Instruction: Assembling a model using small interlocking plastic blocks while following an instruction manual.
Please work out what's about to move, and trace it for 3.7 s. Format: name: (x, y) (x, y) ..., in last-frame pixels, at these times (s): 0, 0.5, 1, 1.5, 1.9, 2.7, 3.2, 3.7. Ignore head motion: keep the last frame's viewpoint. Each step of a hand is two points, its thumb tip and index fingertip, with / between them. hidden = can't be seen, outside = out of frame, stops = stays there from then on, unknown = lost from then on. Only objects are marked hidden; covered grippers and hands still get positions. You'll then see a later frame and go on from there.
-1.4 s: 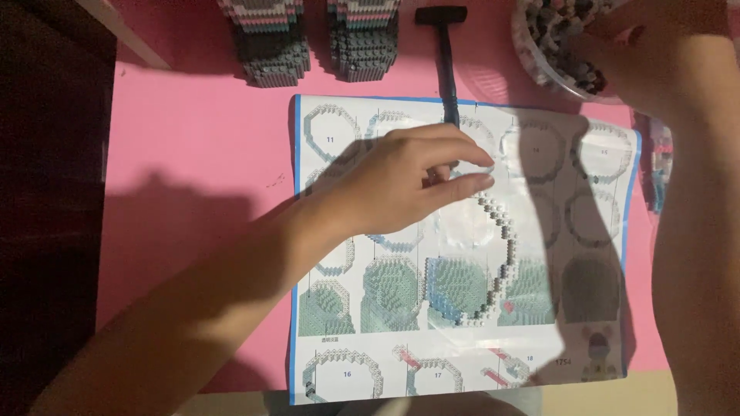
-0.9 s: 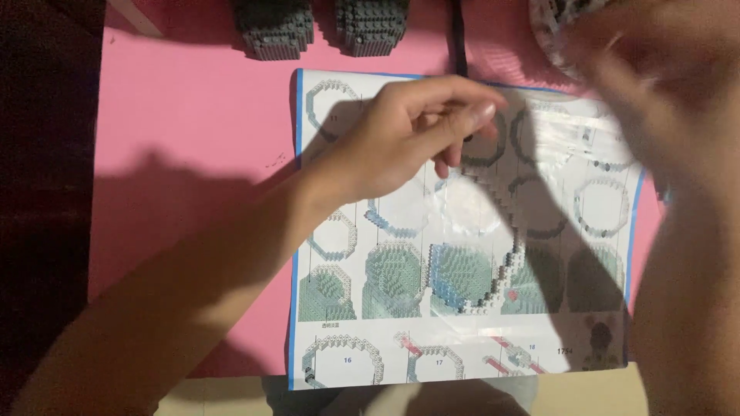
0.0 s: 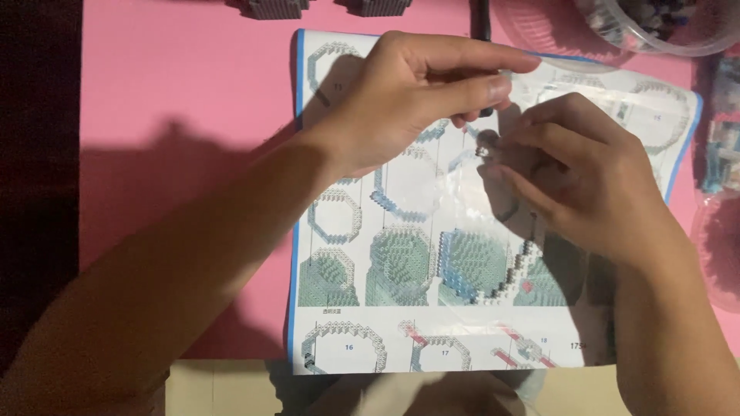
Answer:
curved white and blue block assembly: (523, 260) (522, 253) (530, 243) (547, 236) (543, 238) (549, 246) (540, 248) (532, 247)
small white block: (505, 77) (519, 104) (519, 122) (525, 128) (523, 130) (520, 138) (517, 140) hidden
left hand: (507, 90)/(533, 63) (508, 109)/(526, 89) (510, 127)/(524, 109) (511, 135)/(526, 111) (514, 139)/(528, 118) (513, 143)/(525, 124) (511, 146)/(524, 127) (513, 144)/(525, 119)
right hand: (499, 167)/(503, 144) (528, 154)/(528, 128) (540, 134)/(539, 125) (537, 132)/(543, 129) (533, 133)/(540, 133) (529, 141)/(539, 141) (524, 142)/(534, 143) (517, 146)/(528, 144)

